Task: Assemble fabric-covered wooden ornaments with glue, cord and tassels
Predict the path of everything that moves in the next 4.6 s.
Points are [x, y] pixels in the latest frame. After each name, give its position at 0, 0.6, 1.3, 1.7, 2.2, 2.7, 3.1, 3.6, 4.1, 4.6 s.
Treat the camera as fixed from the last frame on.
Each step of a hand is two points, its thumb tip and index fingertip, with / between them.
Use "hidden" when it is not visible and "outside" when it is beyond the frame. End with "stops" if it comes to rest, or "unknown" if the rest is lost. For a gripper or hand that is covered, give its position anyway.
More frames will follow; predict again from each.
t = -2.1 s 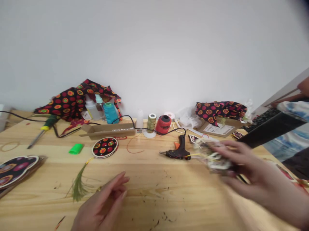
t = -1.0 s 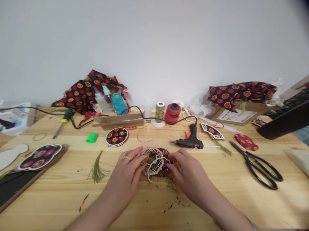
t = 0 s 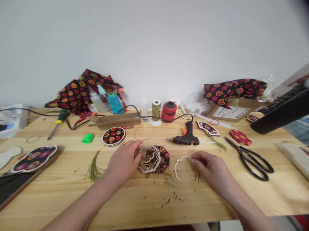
octagonal wooden lattice frame: [149, 160] [149, 160] [152, 159] [155, 162] [167, 146] [203, 151] [199, 159] stops
scalloped wooden trim piece: [185, 158] [187, 156] [179, 160] [184, 157] stops
scalloped wooden trim piece: [148, 161] [148, 161] hidden hidden [150, 168] [151, 167] [148, 163] [126, 159] [139, 165] [154, 178]
green tassel: [146, 162] [146, 162] [146, 162] [146, 162] [146, 162] [149, 162] [148, 161] [130, 162] [144, 165] [162, 168]
yellow cord: [148, 165] [145, 164] [148, 166] [151, 169] [158, 156] [199, 161] [204, 185] stops
left hand: [140, 151]/[143, 143] [144, 150]/[143, 143] [145, 152]/[142, 144] [144, 153]/[144, 144] [147, 162]/[150, 155] [153, 169]/[149, 162] [147, 164]/[145, 170] [126, 153]/[128, 151] [143, 156]/[146, 156] [160, 165]/[160, 172]
right hand: [192, 159]/[192, 165] [193, 157]/[192, 163] [184, 156]/[181, 159] [166, 158]/[166, 161] [180, 146]/[180, 149] [216, 152]/[213, 155] [211, 154]/[208, 155] [204, 155]/[201, 154] [183, 166]/[176, 166] [161, 183]/[154, 182]

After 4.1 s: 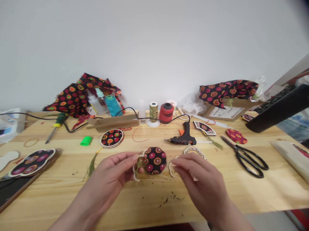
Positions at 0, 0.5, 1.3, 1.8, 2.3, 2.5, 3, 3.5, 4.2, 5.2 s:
octagonal wooden lattice frame: [194, 153] [194, 153] [194, 153] [194, 153] [194, 153] [195, 155] [215, 146] [166, 159] [158, 162] [143, 147]
scalloped wooden trim piece: [171, 165] [171, 165] [171, 165] [171, 165] [171, 165] [171, 165] [171, 165] [171, 165] [176, 158] [201, 154]
scalloped wooden trim piece: [137, 166] [152, 177] [130, 166] [117, 159] stops
green tassel: [141, 164] [157, 166] [222, 149] [224, 151] stops
yellow cord: [201, 183] [201, 183] [201, 183] [199, 174] [220, 148] stops
left hand: [141, 156]/[143, 156] [157, 165]/[157, 172] [127, 158]/[128, 155] [154, 167]/[147, 146] [154, 167]/[149, 145] [154, 167]/[148, 143] [155, 171]/[150, 146] [137, 154]/[137, 143] [159, 181]/[151, 149] [144, 157]/[130, 140]
right hand: [179, 164]/[172, 165] [158, 182]/[152, 181] [237, 154]/[231, 149] [203, 177]/[203, 184] [213, 160]/[209, 157] [196, 168]/[195, 169] [213, 157]/[214, 160] [165, 173]/[165, 176] [185, 172]/[179, 154] [164, 178]/[167, 152]

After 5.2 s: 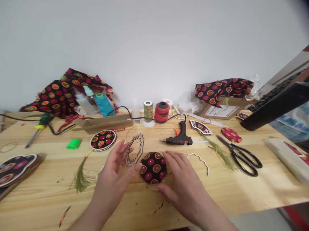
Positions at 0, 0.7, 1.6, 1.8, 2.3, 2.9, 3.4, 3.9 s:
fabric-covered octagonal pad: [153, 167] [166, 156] [158, 168] [157, 169] [157, 168] [156, 172] [155, 173] [153, 174]
octagonal wooden lattice frame: [135, 150] [139, 154] [157, 168] [156, 168] [157, 169] [155, 174] [153, 174] [152, 176]
left hand: [137, 161]/[123, 142] [138, 165]/[130, 144] [157, 183]/[149, 153] [154, 181]/[148, 153] [147, 170]/[142, 151] [149, 164]/[152, 157] [140, 160]/[151, 157] [137, 162]/[151, 157]
right hand: [159, 182]/[162, 154] [181, 149]/[163, 150] [172, 160]/[157, 160] [172, 159]/[156, 163] [165, 164]/[158, 163] [163, 168]/[165, 160] [163, 168]/[162, 161] [164, 170]/[160, 162]

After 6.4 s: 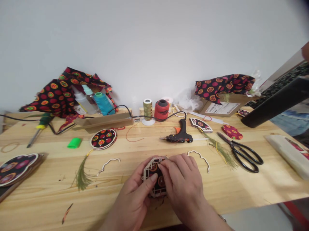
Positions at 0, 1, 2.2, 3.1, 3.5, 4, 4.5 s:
fabric-covered octagonal pad: [156, 176] [153, 171] [156, 177] [156, 177] [156, 176] [158, 175] [156, 170]
octagonal wooden lattice frame: [155, 177] [152, 171] [167, 154] [159, 169] [159, 170] [158, 174] [155, 170]
left hand: [156, 172]/[157, 157] [153, 165]/[151, 153] [141, 161]/[153, 156] [154, 166]/[155, 157] [143, 160]/[156, 155] [144, 161]/[155, 157] [153, 166]/[155, 155]
right hand: [164, 164]/[162, 170] [155, 212]/[160, 224] [185, 154]/[183, 158] [166, 183]/[170, 153] [162, 188]/[162, 149] [161, 193]/[160, 155] [171, 164]/[167, 158]

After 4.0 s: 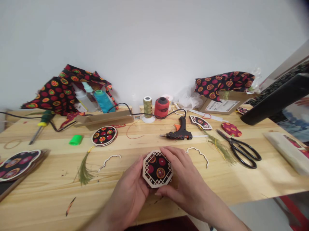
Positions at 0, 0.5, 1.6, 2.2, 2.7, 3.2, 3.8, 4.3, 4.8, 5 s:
fabric-covered octagonal pad: [157, 169] [155, 166] [158, 168] [156, 161] stops
octagonal wooden lattice frame: [157, 169] [155, 166] [158, 168] [156, 161] [156, 160] [156, 163] [157, 163] [150, 154] [136, 154] [134, 154]
scalloped wooden trim piece: [198, 151] [198, 151] [198, 151] [188, 153] [191, 150] [201, 144] [203, 162] stops
black hot glue gun: [180, 133] [180, 133] [180, 133] [180, 133] [180, 133] [180, 133] [177, 134] [178, 133] [204, 109] [220, 100]
left hand: [144, 156]/[155, 153] [153, 161]/[155, 152] [153, 163]/[154, 155] [149, 159]/[150, 153] [157, 167]/[144, 144] [156, 173]/[147, 142] [155, 173]/[149, 143] [152, 162]/[139, 138] [139, 160]/[128, 141] [176, 182]/[169, 154]
right hand: [161, 187]/[160, 151] [171, 159]/[167, 154] [165, 166]/[166, 166] [192, 153]/[185, 147] [199, 151]/[197, 151] [213, 145]/[213, 148] [182, 129]/[174, 130] [186, 127]/[174, 127] [195, 117]/[191, 111] [207, 97]/[204, 97]

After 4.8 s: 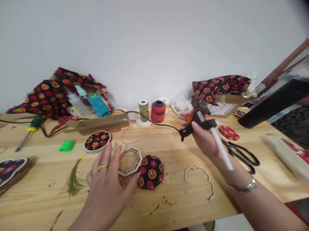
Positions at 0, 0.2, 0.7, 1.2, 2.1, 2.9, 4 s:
fabric-covered octagonal pad: [151, 172] [151, 172] [151, 172] [151, 172] [140, 176] [147, 168] [145, 170]
octagonal wooden lattice frame: [129, 161] [119, 152] stops
black hot glue gun: [200, 114] [216, 105] [221, 101] [214, 120] [175, 151] [172, 154] [187, 135]
left hand: [133, 168]/[122, 147] [171, 194]/[164, 161] [266, 217]/[231, 173] [174, 205]/[176, 186] [133, 188]/[130, 160] [142, 182]/[145, 178] [98, 124]/[101, 125]
right hand: [191, 122]/[188, 115] [204, 102]/[201, 102] [202, 97]/[197, 95] [189, 123]/[190, 119] [169, 160]/[166, 153] [164, 163]/[170, 160] [183, 139]/[184, 137]

